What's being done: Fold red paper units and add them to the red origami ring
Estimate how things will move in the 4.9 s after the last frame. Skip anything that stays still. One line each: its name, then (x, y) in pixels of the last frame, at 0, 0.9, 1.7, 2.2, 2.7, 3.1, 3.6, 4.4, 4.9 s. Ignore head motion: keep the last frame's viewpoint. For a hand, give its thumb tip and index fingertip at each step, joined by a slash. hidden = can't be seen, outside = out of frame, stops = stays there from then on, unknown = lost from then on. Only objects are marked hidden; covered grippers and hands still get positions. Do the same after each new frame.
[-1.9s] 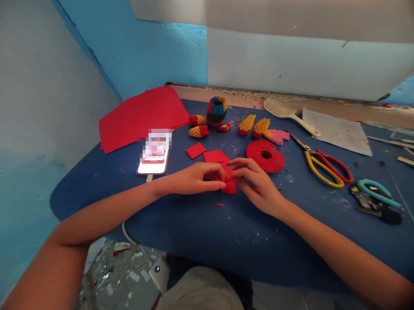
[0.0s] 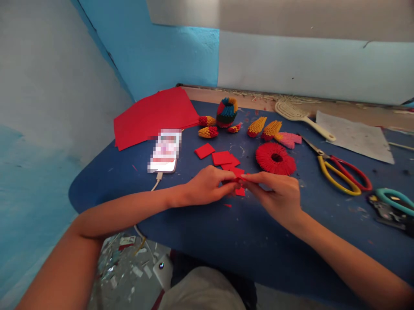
left hand: (241, 186)/(239, 192) (238, 184)/(242, 193) (232, 182)/(236, 182) (236, 186)/(237, 186) (238, 183)/(237, 185) (237, 183)/(235, 187) (237, 175)/(228, 181) (231, 185)/(232, 190) (229, 181)/(232, 190)
right hand: (242, 182)/(239, 180) (243, 187)/(240, 190) (241, 184)/(239, 183) (242, 185)/(239, 185) (243, 181)/(241, 179) (248, 183)/(243, 185) (241, 186)/(239, 178) (241, 185)/(236, 184) (244, 188)/(235, 186)

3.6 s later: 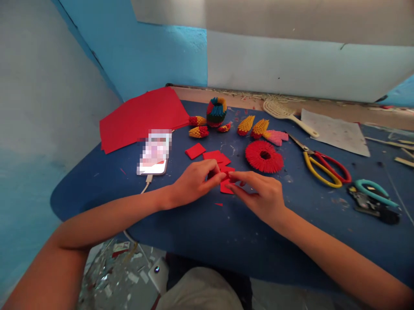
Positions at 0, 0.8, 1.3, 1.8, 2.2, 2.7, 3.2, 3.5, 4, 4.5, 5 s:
small red paper piece: (227, 177) (225, 182) (223, 180) (220, 186) (228, 186) (229, 198) (225, 180) (227, 177) (225, 176) (227, 176) (227, 184)
left hand: (226, 174)/(217, 180) (221, 184)/(222, 189) (219, 180)/(222, 189) (221, 182)/(222, 189) (223, 186)/(224, 193) (227, 202)/(223, 210) (226, 179)/(226, 186) (227, 180)/(226, 187) (225, 181)/(223, 186) (223, 181)/(218, 187) (225, 188)/(224, 192)
right hand: (230, 184)/(228, 177) (231, 184)/(226, 183) (233, 187)/(224, 185) (234, 189)/(223, 190) (231, 185)/(233, 180) (227, 191)/(234, 168) (235, 186)/(229, 184) (233, 180)/(230, 181) (228, 178)/(230, 179) (230, 178)/(235, 172) (230, 186)/(227, 185)

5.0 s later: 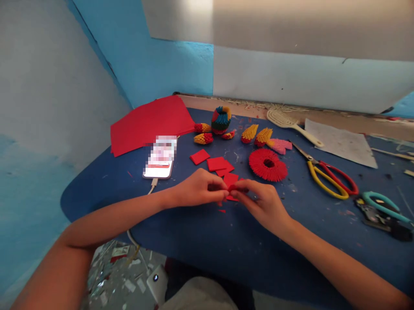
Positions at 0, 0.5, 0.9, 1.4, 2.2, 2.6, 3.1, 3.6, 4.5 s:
small red paper piece: (230, 189) (232, 186) (231, 181) (229, 195) (231, 190) (230, 193) (231, 193) (230, 185) (227, 186)
left hand: (229, 194)/(227, 198) (230, 189)/(228, 191) (229, 187)/(226, 188) (230, 196)/(223, 201) (227, 190)/(225, 193) (226, 191)/(224, 193) (229, 195)/(225, 197) (226, 194)/(221, 200) (225, 185)/(231, 188)
right hand: (233, 192)/(231, 191) (238, 189)/(235, 178) (233, 189)/(236, 174) (229, 197)/(230, 189) (233, 191)/(230, 192) (233, 193)/(229, 194) (234, 192)/(231, 192) (234, 191)/(230, 191) (236, 195)/(228, 187)

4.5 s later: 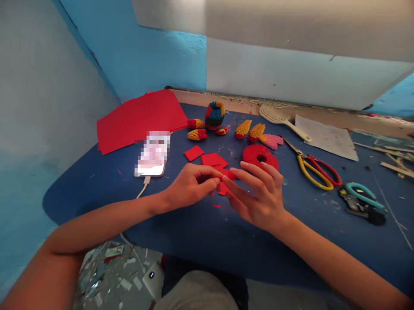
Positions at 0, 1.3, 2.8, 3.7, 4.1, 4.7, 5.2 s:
small red paper piece: (222, 183) (225, 186) (228, 185) (225, 179) (225, 179) (220, 174) (224, 177)
left hand: (220, 182)/(225, 184) (221, 188)/(223, 191) (225, 185)/(226, 190) (223, 179)/(224, 184) (222, 179)/(222, 184) (218, 171)/(219, 179) (223, 172)/(223, 182)
right hand: (230, 191)/(223, 183) (227, 190)/(229, 189) (232, 186)/(232, 184) (227, 183)/(225, 183) (228, 181)/(226, 181) (225, 185)/(219, 177) (228, 181)/(226, 177)

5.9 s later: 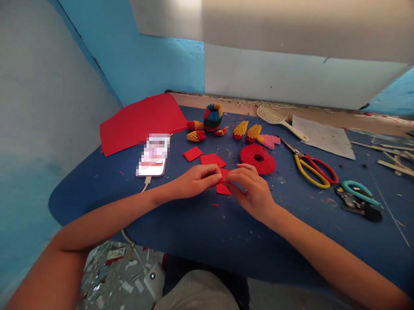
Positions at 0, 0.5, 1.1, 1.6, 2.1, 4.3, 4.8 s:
small red paper piece: (223, 177) (224, 178) (224, 181) (220, 189) (226, 179) hidden hidden
small red paper piece: (223, 174) (223, 174) (223, 174) (223, 174) (223, 174) (234, 175) (236, 179)
left hand: (223, 176)/(218, 185) (223, 179)/(222, 183) (220, 184)/(222, 184) (216, 187)/(209, 185) (142, 163)/(154, 166) (229, 167)/(227, 168) (228, 181)/(231, 181)
right hand: (226, 183)/(223, 183) (228, 180)/(225, 181) (228, 182)/(225, 183) (225, 188)/(223, 189) (229, 183)/(228, 182) (258, 217)/(249, 212) (243, 185)/(241, 185)

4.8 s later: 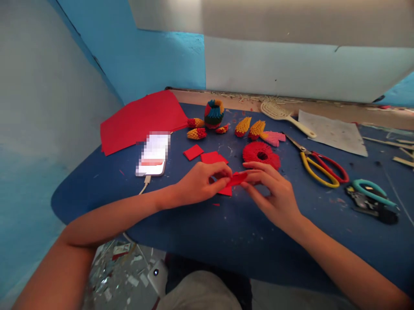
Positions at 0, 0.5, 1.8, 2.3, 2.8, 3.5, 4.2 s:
small red paper piece: (237, 178) (239, 177) (235, 179) (235, 185) (236, 195) (234, 187) (236, 190)
left hand: (229, 181)/(233, 181) (231, 185)/(235, 180) (235, 187)/(230, 192) (234, 187)/(241, 193) (236, 192)/(241, 194) (232, 189)/(237, 187) (231, 191)/(236, 191)
right hand: (245, 185)/(243, 185) (241, 183)/(238, 178) (275, 169)/(282, 160) (247, 193)/(237, 191) (244, 201)/(237, 202) (242, 189)/(239, 190) (239, 193)/(238, 192)

